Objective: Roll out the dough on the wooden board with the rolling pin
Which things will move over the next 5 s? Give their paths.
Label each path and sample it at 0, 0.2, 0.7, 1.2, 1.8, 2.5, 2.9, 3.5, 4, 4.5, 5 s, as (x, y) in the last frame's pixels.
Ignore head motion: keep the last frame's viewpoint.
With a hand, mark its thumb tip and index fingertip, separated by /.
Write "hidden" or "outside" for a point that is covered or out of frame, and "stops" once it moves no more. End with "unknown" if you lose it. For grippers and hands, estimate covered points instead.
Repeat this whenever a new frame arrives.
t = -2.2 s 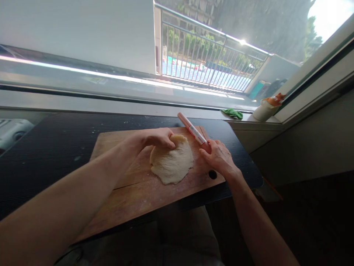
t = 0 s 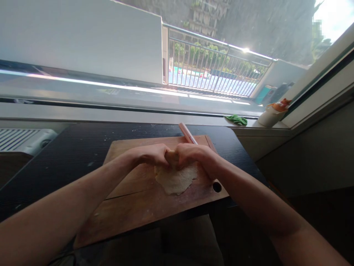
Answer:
left hand: (170, 168)/(172, 166) (171, 168)/(172, 165) (174, 169)/(170, 168) (171, 191)/(167, 159) (174, 211)/(178, 177) (181, 161)/(168, 154) (174, 173)/(177, 160) (171, 177)/(170, 175) (170, 184)/(173, 170) (169, 182)/(170, 177) (170, 167)/(169, 173)

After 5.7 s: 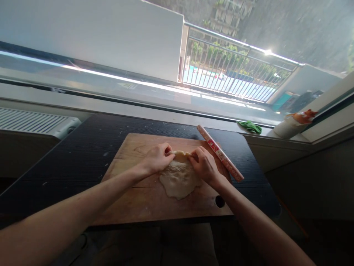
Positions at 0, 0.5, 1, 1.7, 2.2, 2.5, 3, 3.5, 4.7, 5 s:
flattened pale dough: (180, 176) (180, 176) (180, 175) (187, 173) (185, 177) (179, 177) stops
wooden rolling pin with red label: (220, 152) (220, 152) (220, 152) (219, 149) (217, 151) (214, 150) (191, 156) (189, 159) (190, 162) (181, 159)
left hand: (177, 155)/(171, 156) (182, 150)/(180, 154) (178, 152)/(173, 155) (188, 169)/(189, 156) (185, 166)/(187, 155) (183, 150)/(185, 142) (181, 147)/(179, 142) (180, 148)/(178, 141) (170, 163)/(170, 149) (164, 162)/(166, 154)
right hand: (190, 157)/(191, 157) (189, 151)/(190, 159) (195, 155)/(193, 154) (216, 151)/(210, 146) (219, 157)/(217, 147) (218, 160)/(216, 149) (203, 157)/(203, 150) (198, 165)/(203, 153) (200, 171)/(201, 163) (191, 141)/(193, 143)

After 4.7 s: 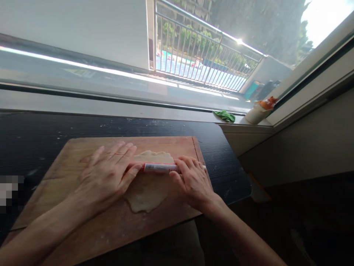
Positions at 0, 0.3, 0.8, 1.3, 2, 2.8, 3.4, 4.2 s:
wooden rolling pin with red label: (155, 168) (145, 166) (145, 161) (144, 159) (147, 163) (151, 176) (146, 185) (154, 166)
left hand: (135, 169)/(135, 152) (126, 171)/(130, 159) (131, 171)/(128, 150) (128, 163)/(125, 145) (128, 169)/(130, 152) (137, 157)/(136, 143) (133, 165)/(134, 149) (136, 136)/(132, 127)
right hand: (172, 173)/(174, 163) (161, 139)/(165, 141) (158, 143)/(163, 134) (155, 140)/(160, 130) (158, 157)/(162, 148) (164, 158)/(167, 148) (161, 169)/(164, 155) (166, 149)/(170, 142)

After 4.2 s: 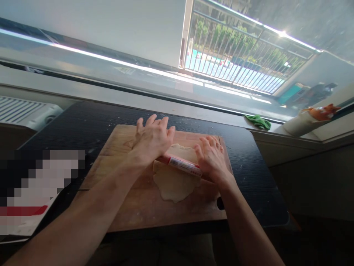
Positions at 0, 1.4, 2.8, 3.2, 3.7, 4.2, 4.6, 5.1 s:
wooden rolling pin with red label: (182, 165) (180, 170) (182, 162) (187, 157) (187, 154) stops
left hand: (171, 132)/(167, 123) (169, 143)/(169, 129) (177, 129)/(174, 121) (180, 125)/(177, 120) (178, 125)/(175, 119) (177, 123)/(173, 116) (179, 123)/(174, 115) (180, 126)/(173, 119)
right hand: (196, 150)/(199, 143) (185, 180)/(195, 160) (200, 166)/(204, 153) (209, 154)/(211, 144) (208, 151)/(210, 142) (207, 148)/(209, 141) (209, 142)/(211, 137) (208, 144)/(209, 140)

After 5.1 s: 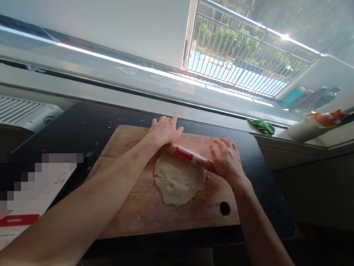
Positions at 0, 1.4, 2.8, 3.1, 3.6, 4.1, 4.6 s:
wooden rolling pin with red label: (189, 156) (172, 175) (176, 177) (165, 184) (165, 185) (165, 189) (165, 195)
left hand: (182, 128)/(176, 121) (167, 147)/(165, 138) (181, 145)/(177, 131) (164, 156)/(162, 142) (162, 158)/(161, 144) (157, 169)/(157, 153) (150, 182)/(153, 162)
right hand: (211, 149)/(213, 144) (179, 216)/(185, 182) (180, 194)/(188, 171) (172, 209)/(176, 183) (173, 204)/(178, 181) (180, 202)/(181, 180) (188, 203)/(183, 183)

